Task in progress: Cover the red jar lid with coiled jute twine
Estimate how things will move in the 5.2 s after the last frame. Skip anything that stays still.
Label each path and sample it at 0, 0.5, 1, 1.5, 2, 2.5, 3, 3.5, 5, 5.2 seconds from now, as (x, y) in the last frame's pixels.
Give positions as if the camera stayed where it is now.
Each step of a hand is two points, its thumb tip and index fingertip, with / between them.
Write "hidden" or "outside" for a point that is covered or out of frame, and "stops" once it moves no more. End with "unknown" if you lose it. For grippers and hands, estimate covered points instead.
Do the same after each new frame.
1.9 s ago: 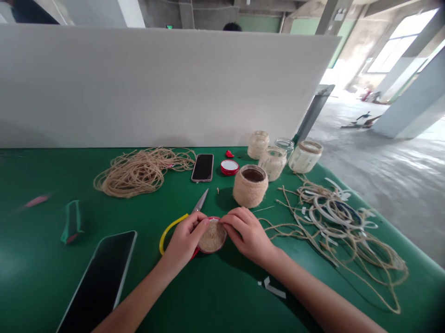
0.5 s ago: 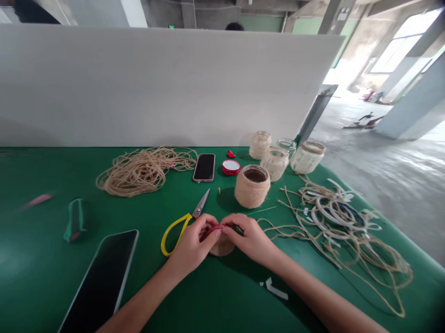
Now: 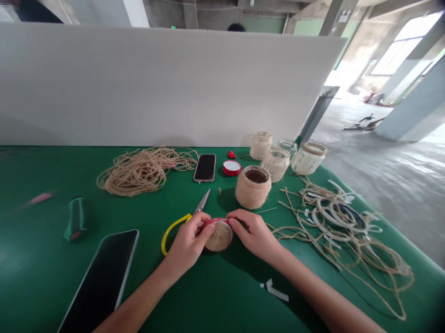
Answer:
red jar lid covered with coiled twine: (218, 235) (216, 229) (216, 227) (218, 229) (217, 241) (214, 233) (215, 231) (214, 228) stops
left hand: (214, 224)/(213, 228) (210, 218)/(209, 222) (208, 218)/(204, 224) (209, 218)/(208, 224) (218, 227)/(219, 227) (211, 217)/(210, 219) (210, 216)/(210, 217) (206, 216)/(207, 217) (209, 214)/(212, 214) (210, 215)/(212, 216)
right hand: (232, 220)/(224, 222) (231, 219)/(223, 223) (230, 215)/(221, 221) (228, 222)/(221, 221) (224, 234)/(217, 234) (228, 227)/(221, 217) (227, 225)/(219, 223) (227, 225)/(229, 232) (227, 227)/(224, 212) (228, 226)/(222, 216)

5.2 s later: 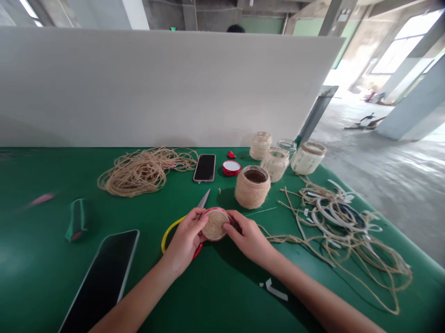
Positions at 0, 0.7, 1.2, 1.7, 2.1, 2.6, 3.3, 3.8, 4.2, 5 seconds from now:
red jar lid covered with coiled twine: (215, 225) (217, 240) (213, 234) (212, 227) (215, 228) (216, 237) (214, 229) (216, 229) (217, 237) (220, 243)
left hand: (209, 215)/(211, 215) (216, 224)/(221, 219) (210, 217)/(213, 214) (203, 213)/(207, 210) (206, 215)/(207, 213) (214, 221)/(216, 218) (208, 215)/(209, 212) (208, 217)/(210, 215) (214, 221)/(219, 220) (218, 226)/(220, 228)
right hand: (226, 225)/(221, 215) (226, 233)/(215, 228) (225, 228)/(218, 221) (223, 230)/(219, 220) (226, 228)/(219, 218) (227, 230)/(214, 221) (228, 227)/(220, 214) (228, 225)/(219, 218) (227, 226)/(217, 220) (225, 227)/(220, 229)

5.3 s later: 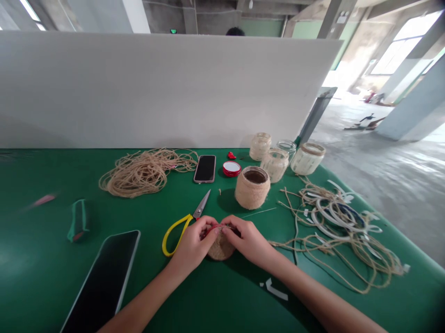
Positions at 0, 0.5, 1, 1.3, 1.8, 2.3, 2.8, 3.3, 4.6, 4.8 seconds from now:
red jar lid covered with coiled twine: (220, 243) (220, 244) (217, 237) (215, 229) (218, 225) (220, 237) (218, 231) (217, 229) (219, 234) (219, 230)
long strand of jute twine: (310, 247) (309, 247) (310, 246) (311, 246) (310, 244) (306, 244) (304, 244) (300, 244) (292, 242) (290, 242)
left hand: (219, 228)/(219, 229) (219, 228)/(218, 230) (216, 222)/(216, 223) (210, 218)/(210, 217) (209, 219)/(207, 220) (217, 224)/(218, 222) (214, 220)/(212, 220) stops
right hand: (224, 229)/(219, 229) (224, 229)/(218, 229) (226, 226)/(221, 221) (226, 226)/(220, 219) (231, 220)/(225, 213) (226, 227)/(217, 223) (232, 220)/(221, 215) (230, 220)/(222, 216) (227, 226)/(220, 220) (229, 223)/(221, 214)

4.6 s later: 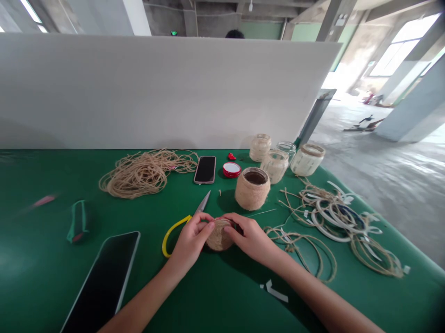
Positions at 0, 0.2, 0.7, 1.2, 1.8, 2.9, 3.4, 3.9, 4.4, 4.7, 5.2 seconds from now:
long strand of jute twine: (292, 243) (290, 243) (286, 242) (284, 242) (281, 240) (281, 236) (279, 236) (278, 238) (278, 237) (278, 236) (279, 233)
right hand: (227, 228)/(220, 221) (230, 224)/(221, 216) (229, 224)/(222, 214) (228, 229)/(219, 221) (230, 226)/(221, 216) (233, 224)/(222, 214) (228, 230)/(219, 218) (228, 229)/(220, 217) stops

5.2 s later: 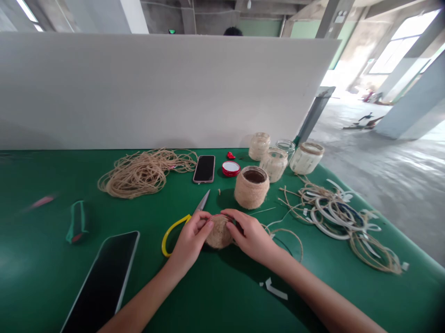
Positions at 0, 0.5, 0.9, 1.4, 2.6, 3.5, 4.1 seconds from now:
red jar lid covered with coiled twine: (219, 232) (217, 224) (217, 224) (217, 240) (215, 230) (218, 234) (213, 224)
long strand of jute twine: (277, 231) (280, 229) (279, 229) (277, 229) (257, 264) (258, 265) (255, 262)
left hand: (213, 222)/(214, 220) (208, 217)/(208, 216) (207, 217)/(208, 218) (215, 224)/(216, 221) (206, 217)/(203, 220) (213, 222)/(215, 220) (205, 214)/(206, 212)
right hand: (229, 224)/(221, 213) (231, 221)/(223, 210) (232, 221)/(223, 211) (227, 231)/(216, 222) (230, 225)/(221, 215) (229, 224)/(221, 214) (231, 222)/(223, 212)

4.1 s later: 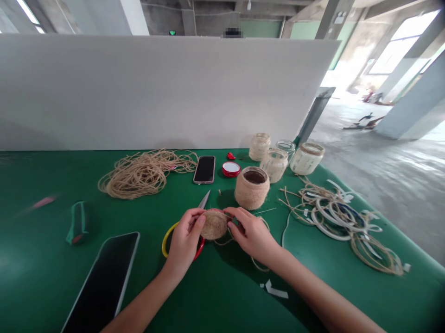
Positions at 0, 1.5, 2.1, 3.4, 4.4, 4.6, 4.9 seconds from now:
red jar lid covered with coiled twine: (213, 225) (218, 222) (217, 238) (220, 242) (216, 235) stops
long strand of jute twine: (256, 264) (250, 266) (250, 267) (243, 277) (244, 263) stops
left hand: (205, 215)/(206, 213) (207, 217)/(210, 216) (210, 221)/(215, 218) (215, 225)/(216, 232) (209, 219)/(213, 217) stops
right hand: (231, 223)/(224, 212) (230, 222)/(233, 230) (229, 232)/(233, 237) (225, 224)/(221, 233) (234, 220)/(229, 221) stops

